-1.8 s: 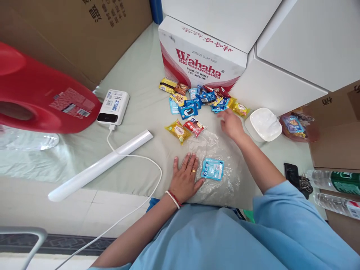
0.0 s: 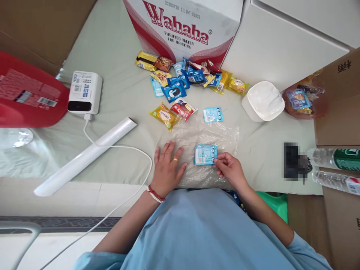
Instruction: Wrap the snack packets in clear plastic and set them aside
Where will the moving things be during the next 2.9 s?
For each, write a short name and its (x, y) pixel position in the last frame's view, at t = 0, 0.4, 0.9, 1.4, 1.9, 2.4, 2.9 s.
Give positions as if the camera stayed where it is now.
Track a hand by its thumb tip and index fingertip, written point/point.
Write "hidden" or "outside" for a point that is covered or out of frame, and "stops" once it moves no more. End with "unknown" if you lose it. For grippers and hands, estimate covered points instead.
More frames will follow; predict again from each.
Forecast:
clear plastic wrap sheet: (202, 154) (202, 158) (207, 151) (206, 148) (196, 149) (211, 157) (222, 155)
left hand: (185, 163)/(183, 149) (175, 186)/(182, 174) (175, 150)/(174, 151) (201, 156)/(205, 151) (197, 159)/(200, 154) (189, 146)/(180, 139) (208, 158)/(210, 154)
right hand: (213, 158)/(218, 160) (226, 194)/(217, 186) (233, 156)/(231, 158) (212, 130)/(211, 118) (210, 157)/(203, 153) (210, 165)/(197, 159) unknown

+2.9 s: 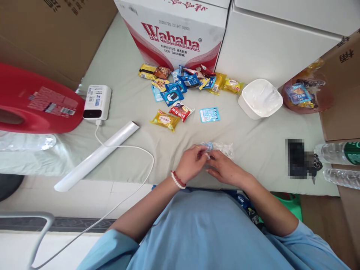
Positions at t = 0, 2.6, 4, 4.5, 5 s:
clear round plastic tub: hidden hidden (99, 48) (112, 60) (184, 82)
assorted snack packets: hidden hidden (93, 34) (108, 50) (182, 75)
left hand: (204, 155)/(207, 152) (183, 166)/(187, 161) (117, 78)/(110, 72) (124, 78)/(119, 78) (162, 82)/(158, 88)

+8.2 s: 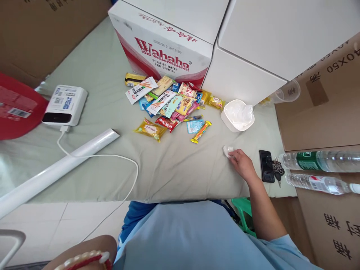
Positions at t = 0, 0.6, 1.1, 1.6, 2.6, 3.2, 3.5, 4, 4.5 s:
clear plastic wrap sheet: (228, 151) (218, 157) (205, 177) (199, 193) (213, 193) (188, 174) (190, 169) (193, 179) (196, 180)
right hand: (231, 158)/(228, 155) (218, 162)/(218, 163) (206, 181)/(208, 179) (211, 198)/(212, 193) (216, 191)/(215, 188) (190, 188)/(193, 185) (191, 189)/(193, 183) (201, 184)/(202, 183) (205, 177)/(203, 174)

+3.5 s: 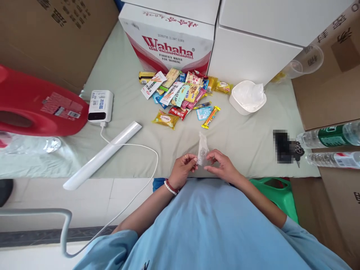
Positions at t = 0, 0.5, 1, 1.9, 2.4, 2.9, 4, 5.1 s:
clear plastic wrap sheet: (202, 149) (204, 156) (207, 157) (201, 161) (196, 158) (200, 157) (204, 156) (208, 156)
left hand: (200, 158)/(198, 160) (199, 158)/(196, 162) (199, 170)/(195, 173) (189, 148)/(199, 151) (178, 146)/(191, 145) (171, 144)/(184, 144) (174, 159)/(182, 159) (201, 158)/(201, 157)
right hand: (204, 165)/(206, 161) (213, 160)/(214, 161) (216, 155)/(215, 154) (211, 152)/(212, 147) (213, 148)/(212, 146) (225, 142)/(226, 143) (229, 152)/(222, 146) (211, 151)/(212, 152)

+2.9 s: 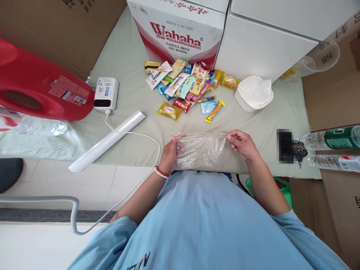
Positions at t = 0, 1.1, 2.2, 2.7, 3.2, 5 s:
clear plastic wrap sheet: (201, 151) (206, 150) (209, 151) (206, 144) (209, 144) (205, 143)
clear round plastic tub: (323, 56) (323, 56) (323, 56) (323, 56) (323, 56) (323, 78)
left hand: (174, 135)/(186, 136) (176, 150)/(183, 150) (202, 151)/(202, 151) (208, 171)/(206, 171) (203, 145)/(202, 146) (185, 144)/(188, 129)
right hand: (227, 137)/(228, 139) (231, 148)/(224, 140) (213, 145)/(214, 147) (218, 118)/(221, 120) (219, 118)/(222, 120) (303, 94)/(303, 90)

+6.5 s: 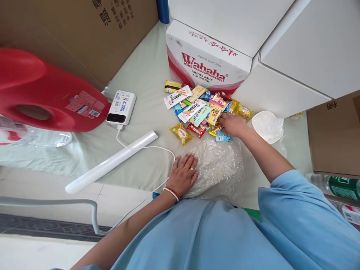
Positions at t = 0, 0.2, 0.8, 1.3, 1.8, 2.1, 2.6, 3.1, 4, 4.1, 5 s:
clear plastic wrap sheet: (215, 168) (215, 168) (215, 168) (215, 168) (215, 168) (215, 168) (215, 168) (215, 168) (213, 172) (215, 173) (211, 159)
yellow snack stick bunch: (217, 130) (218, 131) (216, 137) (217, 137) (210, 137) (225, 140) (209, 164) (211, 168) (216, 169) stops
left hand: (197, 172)/(198, 159) (197, 171)/(198, 159) (198, 171)/(199, 159) (197, 171)/(199, 158) (197, 171)/(199, 159) (197, 171)/(199, 159) (197, 171)/(198, 158) (198, 171)/(200, 158) (187, 198)/(191, 195) (188, 192)/(190, 191) (191, 157)/(188, 152)
right hand: (222, 127)/(218, 122) (227, 132)/(225, 125) (229, 136)/(227, 123) (227, 139)/(228, 130) (212, 145)/(213, 137) (224, 150)/(225, 144) (214, 169)/(212, 160) (213, 176)/(211, 165) (236, 205)/(233, 200) (240, 198)/(236, 198) (234, 162)/(231, 162)

